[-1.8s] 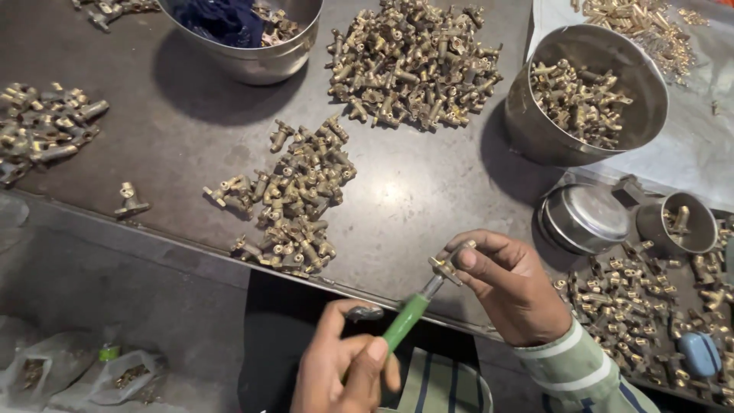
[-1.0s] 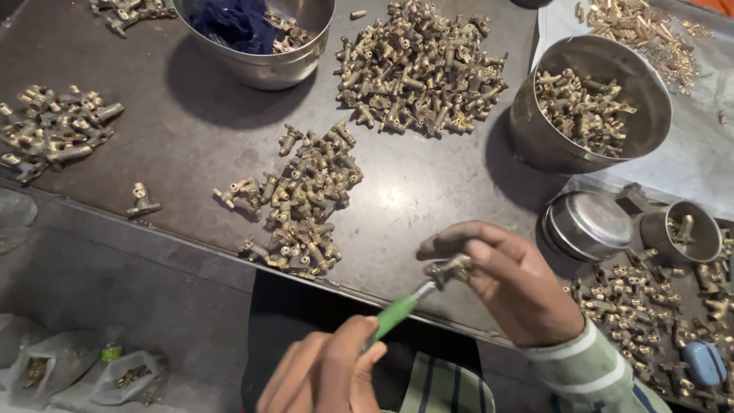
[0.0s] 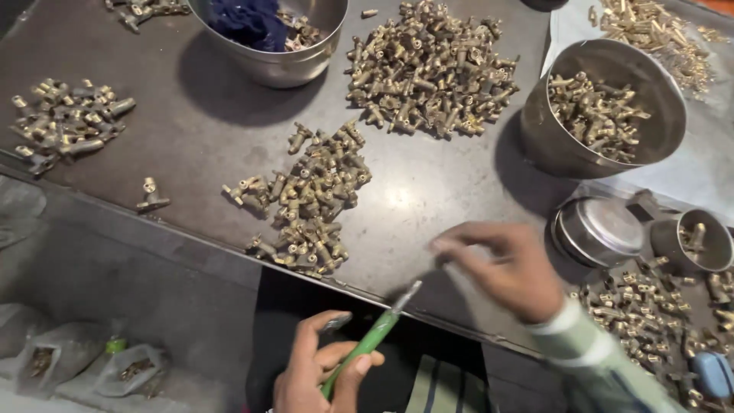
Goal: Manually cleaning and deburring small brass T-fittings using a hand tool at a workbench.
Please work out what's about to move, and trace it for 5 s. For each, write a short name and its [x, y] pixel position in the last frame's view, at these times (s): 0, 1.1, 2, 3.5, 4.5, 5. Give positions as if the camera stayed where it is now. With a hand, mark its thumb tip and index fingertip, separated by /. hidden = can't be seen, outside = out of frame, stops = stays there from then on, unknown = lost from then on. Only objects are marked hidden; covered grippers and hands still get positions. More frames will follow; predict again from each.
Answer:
green-handled hand tool: [377, 333] [402, 314] [352, 337] [510, 367] [418, 303] [392, 322]
brass T-fitting: hidden [447, 265] [391, 289] hidden [473, 261] [456, 277]
left hand: [361, 352]/[337, 310] [388, 345]/[378, 300] [340, 349]/[319, 313] [386, 344]/[433, 284] [372, 327]/[386, 307] [370, 332]/[356, 304]
right hand: [444, 248]/[435, 243] [455, 263]/[449, 267] [430, 266]/[416, 252] [495, 330]/[459, 307] [507, 244]/[478, 235] [477, 278]/[459, 259]

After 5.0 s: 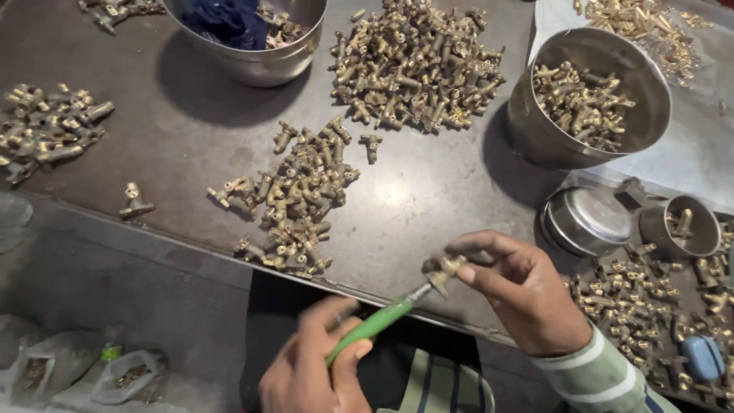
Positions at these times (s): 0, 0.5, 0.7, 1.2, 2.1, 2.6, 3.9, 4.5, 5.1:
green-handled hand tool: [382, 320] [404, 333] [392, 329] [396, 326] [398, 334] [384, 325] [382, 324] [403, 329] [405, 333]
brass T-fitting: [445, 273] [451, 277] [448, 273] [498, 222] [513, 223] [476, 234] [439, 275] [494, 221] [446, 280]
left hand: [360, 331]/[345, 304] [374, 349]/[367, 321] [382, 348]/[361, 310] [379, 345]/[361, 309] [370, 348]/[361, 300] [360, 336]/[343, 299] [392, 329]/[356, 297] [383, 346]/[366, 311] [387, 345]/[374, 314]
right hand: [466, 273]/[448, 254] [470, 271]/[454, 257] [468, 267]/[449, 253] [523, 216]/[497, 209] [544, 224]/[524, 205] [501, 235]/[477, 217] [463, 263]/[442, 255] [509, 223]/[489, 229] [463, 269]/[449, 258]

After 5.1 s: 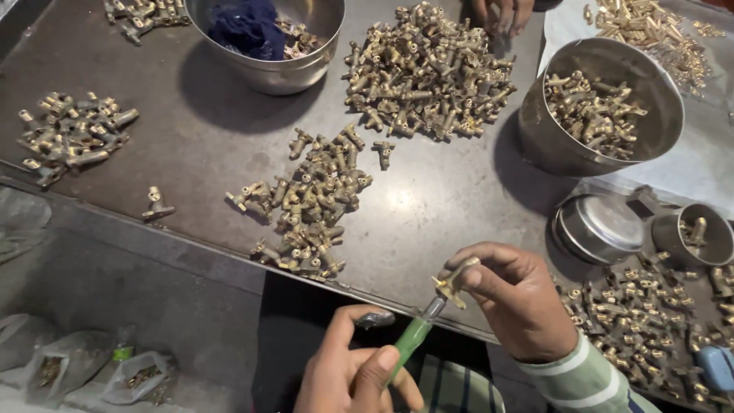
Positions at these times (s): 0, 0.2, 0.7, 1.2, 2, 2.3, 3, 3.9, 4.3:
green-handled hand tool: [412, 337] [395, 324] [420, 351] [390, 324] [464, 261] [436, 249] [304, 314] [247, 309] [249, 327]
brass T-fitting: [453, 285] [442, 281] [486, 264] [437, 283] [527, 224] hidden hidden hidden hidden
brass T-fitting: hidden hidden hidden hidden hidden hidden hidden [322, 278] [337, 271]
left hand: [394, 348]/[381, 318] [392, 344]/[373, 309] [396, 358]/[409, 311] [383, 351]/[369, 305] [446, 286]/[444, 222] [427, 272]/[409, 213] [306, 350]/[300, 325] [230, 333]/[208, 290] [234, 349]/[216, 306]
right hand: [470, 274]/[455, 263] [465, 270]/[452, 259] [514, 254]/[495, 238] [449, 280]/[437, 272] [525, 253]/[494, 260] [529, 248]/[517, 241] [584, 203]/[599, 188] [388, 262]/[390, 251] [357, 278]/[357, 270]

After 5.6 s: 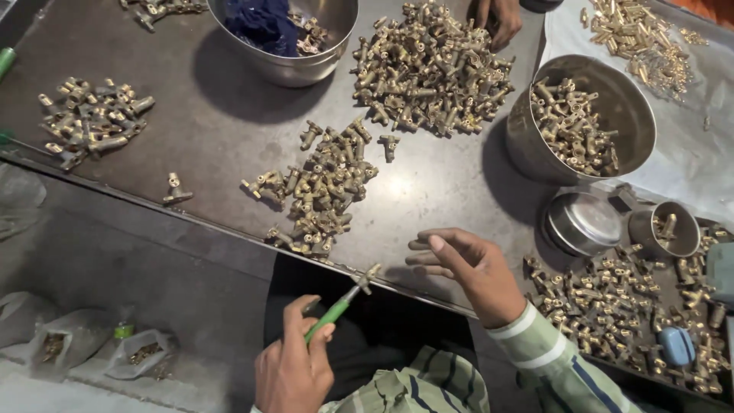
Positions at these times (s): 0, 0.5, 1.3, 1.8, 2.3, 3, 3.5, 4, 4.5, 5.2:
green-handled hand tool: [331, 314] [397, 301] [513, 356] [516, 350] [391, 266] [402, 289] [403, 291] [408, 304] [416, 302] [391, 309]
brass T-fitting: [366, 279] hidden hidden hidden hidden [460, 251] [446, 256] [450, 258] [484, 236] [444, 265]
left hand: [324, 323]/[311, 296] [385, 314]/[357, 265] [393, 315]/[440, 259] [394, 316]/[451, 259] [376, 298]/[351, 264] [371, 301]/[362, 267] [375, 311]/[368, 282] [384, 318]/[374, 290] [397, 316]/[387, 284] [370, 316]/[361, 278]
right hand: [434, 243]/[416, 240] [467, 252]/[442, 253] [486, 311]/[458, 290] [491, 303]/[458, 283] [441, 246]/[421, 240] [478, 246]/[455, 228] [466, 251]/[452, 243] [467, 253]/[455, 237] [509, 227]/[491, 215] [459, 267]/[445, 256]

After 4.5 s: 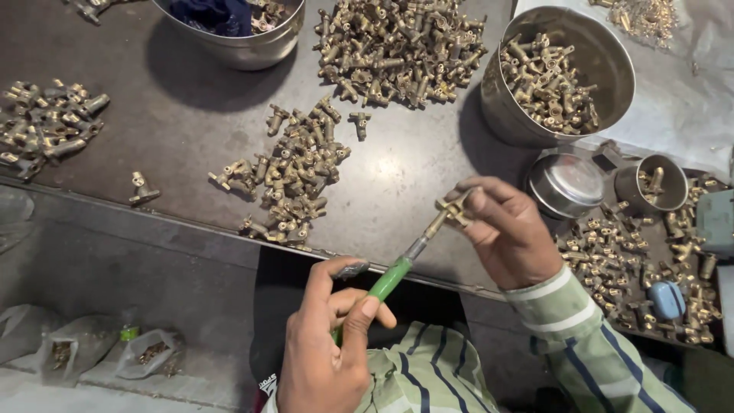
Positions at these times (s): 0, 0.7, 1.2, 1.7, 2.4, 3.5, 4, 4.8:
green-handled hand tool: [389, 281] [364, 290] [424, 241] [335, 264] [347, 240] [308, 304] [369, 290] [496, 350]
brass T-fitting: [456, 208] [419, 241] [520, 193] hidden hidden hidden hidden hidden
brass T-fitting: [360, 123] [360, 123] [360, 123] [360, 123] [410, 183] [333, 266] [449, 237] hidden
left hand: [370, 297]/[360, 265] [344, 299]/[330, 261] [402, 265]/[397, 210] [319, 279]/[301, 238] [336, 256]/[318, 224] [307, 319]/[293, 296] [356, 298]/[341, 257] [394, 311]/[403, 244]
right hand: [482, 196]/[464, 186] [435, 241]/[421, 232] [470, 221]/[454, 222] [397, 175]/[399, 174] [424, 184]/[415, 171] [408, 224]/[395, 216] [454, 204]/[432, 193] [452, 300]/[427, 275]

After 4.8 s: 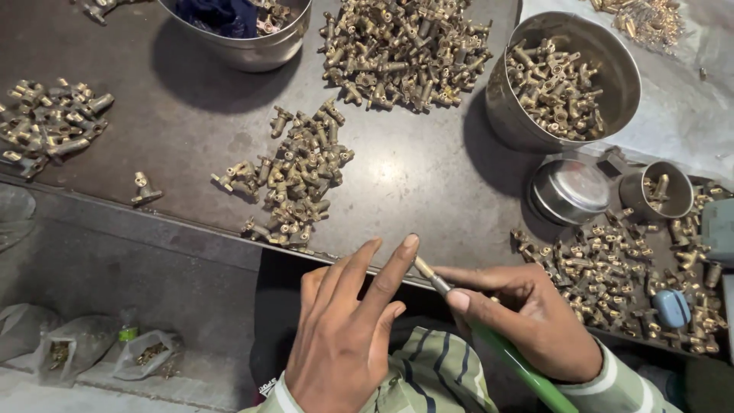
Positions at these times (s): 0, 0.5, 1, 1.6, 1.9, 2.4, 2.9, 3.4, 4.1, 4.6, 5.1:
green-handled hand tool: [500, 350] [498, 335] [380, 250] [390, 264] [382, 276] [387, 285] [385, 286] [393, 276] [392, 279] [389, 261] [390, 285]
brass T-fitting: hidden hidden hidden [458, 214] [440, 232] [446, 234] [438, 226] [442, 223] [474, 187] [431, 223] [433, 230]
left hand: [398, 309]/[407, 240] [396, 315]/[408, 241] [364, 283]/[339, 245] [348, 276]/[343, 247] [349, 288]/[339, 259] [335, 286]/[333, 261] [351, 298]/[343, 275] [367, 279]/[356, 248] [370, 290]/[370, 264] [366, 286]/[364, 258] [366, 302]/[358, 270]
right hand: [456, 298]/[430, 273] [462, 286]/[433, 262] [417, 228]/[409, 215] [473, 216]/[447, 191] [459, 223]/[442, 206] [464, 227]/[450, 218] [453, 226]/[437, 214] [460, 218]/[443, 204] [487, 188]/[476, 194] [449, 222]/[431, 202] [448, 235]/[437, 216]

